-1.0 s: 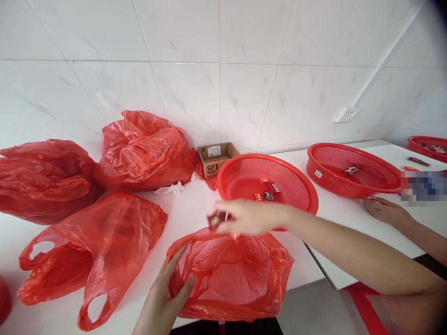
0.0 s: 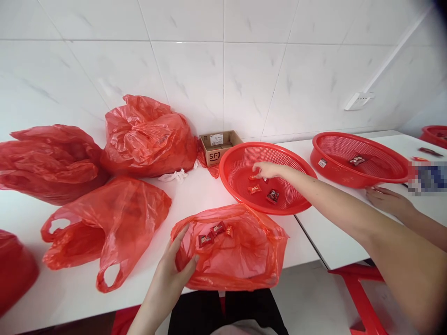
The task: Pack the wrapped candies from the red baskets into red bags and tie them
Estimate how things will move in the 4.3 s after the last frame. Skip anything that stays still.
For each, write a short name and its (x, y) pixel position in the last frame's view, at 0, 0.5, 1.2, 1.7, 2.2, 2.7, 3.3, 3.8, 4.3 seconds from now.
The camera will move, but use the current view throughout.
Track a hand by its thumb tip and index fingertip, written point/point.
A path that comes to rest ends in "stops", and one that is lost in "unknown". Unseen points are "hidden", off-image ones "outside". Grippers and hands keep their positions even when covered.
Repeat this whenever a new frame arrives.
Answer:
red plastic bag: (230, 249) (230, 251) (227, 253) (226, 253) (227, 256) (222, 253) (250, 259) (267, 272) (213, 258)
red plastic basket: (360, 160) (360, 160) (360, 160) (360, 160) (360, 160) (363, 159) (335, 132) (251, 166) (218, 185)
red and white wrapped candies: (261, 176) (253, 180) (239, 263) (239, 263) (239, 263) (239, 263) hidden hidden hidden
orange and dark wrapped candies: (265, 193) (265, 193) (256, 192) (256, 183) (219, 259) (219, 259) hidden hidden hidden
left hand: (195, 250)/(186, 223) (195, 253)/(186, 226) (196, 253)/(186, 226) (195, 253)/(184, 227) (198, 249)/(188, 222) (193, 254)/(182, 226) (241, 210)/(236, 195) (236, 217)/(235, 208) (180, 230)/(175, 215)
right hand: (256, 179)/(253, 173) (238, 178)/(235, 177) (258, 205)/(254, 189) (253, 187)/(251, 187) (227, 229)/(221, 212) (338, 175)/(337, 170) (335, 180)/(320, 176) (275, 210)/(259, 212) (233, 220)/(218, 219)

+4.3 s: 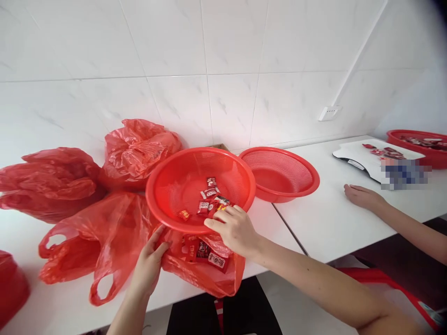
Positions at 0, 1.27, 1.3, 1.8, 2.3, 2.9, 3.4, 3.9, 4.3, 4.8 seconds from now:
red plastic bag: (204, 262) (187, 237) (187, 238) (199, 248) (206, 241) (193, 245) (191, 253) (196, 256) (189, 265) (194, 252)
red plastic basket: (200, 189) (269, 182) stops
left hand: (171, 236)/(167, 223) (122, 219)/(131, 213) (123, 211)/(134, 205) (142, 228)/(154, 225) (134, 220)/(147, 228) (153, 226)/(148, 182) (160, 220)/(147, 182) (164, 220)/(150, 181) (197, 204)/(203, 216) (191, 237)/(199, 237)
right hand: (218, 221)/(206, 222) (246, 203)/(243, 201) (243, 208)/(239, 206) (257, 229)/(256, 227) (250, 208)/(251, 210) (231, 186)/(236, 179) (221, 184)/(228, 174) (222, 191)/(220, 177) (174, 207)/(171, 192) (194, 195)/(188, 201)

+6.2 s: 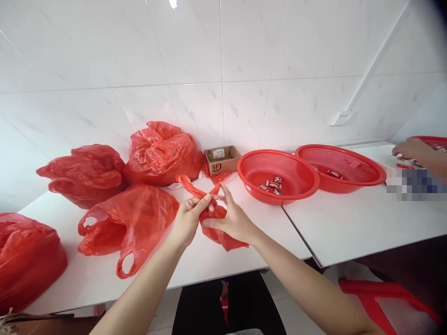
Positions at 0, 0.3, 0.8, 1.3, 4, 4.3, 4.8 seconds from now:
red plastic bag: (222, 228) (215, 229) (211, 236) (219, 216) hidden hidden hidden
red bag holding spare bags: (130, 223) (130, 223) (130, 223) (130, 223) (130, 223) (130, 223) (144, 215)
left hand: (212, 194)/(213, 209) (202, 191)/(207, 202) (207, 193)/(214, 193) (212, 208)/(208, 208) outside (50, 266)/(54, 266) (137, 214)/(133, 213)
right hand: (206, 218)/(217, 184) (212, 224)/(215, 224) (228, 171)/(222, 186) (221, 201)/(222, 200) (207, 231)/(212, 234) (155, 240)/(151, 240) (166, 220)/(166, 211)

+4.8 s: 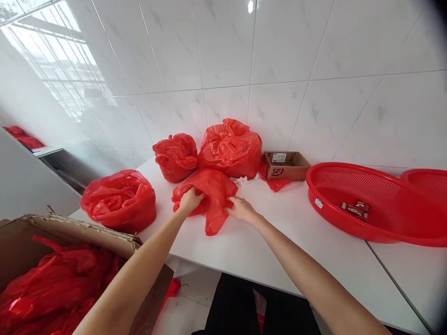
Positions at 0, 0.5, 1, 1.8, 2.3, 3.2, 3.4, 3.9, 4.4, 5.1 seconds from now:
red plastic bag: hidden (184, 206) (179, 206) (244, 206) (293, 220) (270, 245) (273, 234) (281, 234) (287, 236) (279, 236)
red bag holding spare bags: (210, 196) (207, 197) (205, 194) (200, 199) stops
left hand: (205, 194)/(201, 193) (186, 191)/(182, 201) (172, 200)/(169, 204) (237, 211)/(236, 212) (237, 214)/(234, 214) (258, 209)/(257, 213) (237, 203)/(234, 203) (290, 244)/(284, 242) (259, 224)/(254, 230) (248, 227)/(246, 217)
right hand: (226, 207)/(226, 199) (221, 204)/(217, 192) (229, 205)/(224, 197) (298, 213)/(294, 212) (353, 205)/(347, 204) (282, 252)/(294, 277) (302, 237)/(307, 261) (298, 245)/(292, 223) (315, 246)/(304, 231) (350, 217)/(346, 199)

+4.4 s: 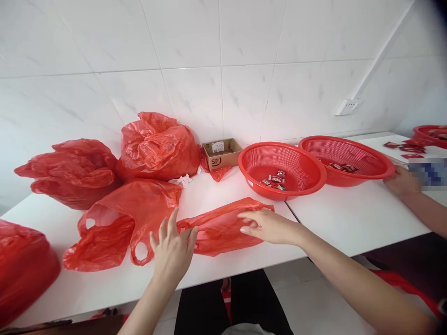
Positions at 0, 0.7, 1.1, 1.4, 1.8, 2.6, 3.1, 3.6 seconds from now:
red plastic bag: (222, 229) (220, 228) (222, 238) (226, 240) (224, 241) (220, 241) (218, 238) (223, 240)
dark red candy packets: (277, 178) (277, 178) (285, 189) (273, 178) (227, 235) stops
red and yellow wrapped candies: hidden (265, 202) (265, 202) (265, 202) (267, 196) (272, 182) (231, 233) (233, 235)
left hand: (194, 228)/(194, 235) (187, 234)/(185, 223) (184, 248)/(186, 233) (195, 241)/(190, 223) (191, 251)/(190, 221) (186, 241)/(177, 237) (185, 239)/(177, 232) (180, 243)/(177, 232)
right hand: (241, 230)/(236, 217) (270, 189)/(267, 174) (273, 196)/(273, 191) (254, 192)/(248, 183) (244, 192)/(234, 187) (268, 187)/(270, 179) (238, 246)/(227, 231) (255, 189)/(250, 175)

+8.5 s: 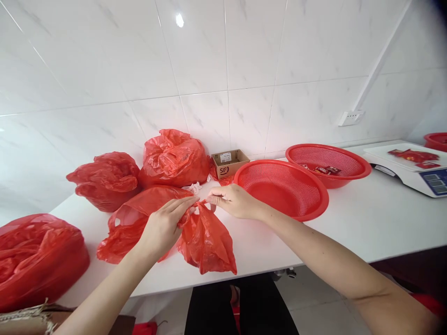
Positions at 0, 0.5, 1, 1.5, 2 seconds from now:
red plastic bag: (207, 240) (204, 231) (209, 249) (209, 230) (201, 237)
left hand: (188, 212)/(199, 201) (179, 203)/(198, 209) (202, 208)/(204, 223) (196, 213)/(192, 212) (192, 209)/(193, 202)
right hand: (206, 197)/(210, 207) (201, 186)/(206, 194) (204, 198)/(206, 196) (202, 217)/(198, 208) (200, 211)/(197, 212)

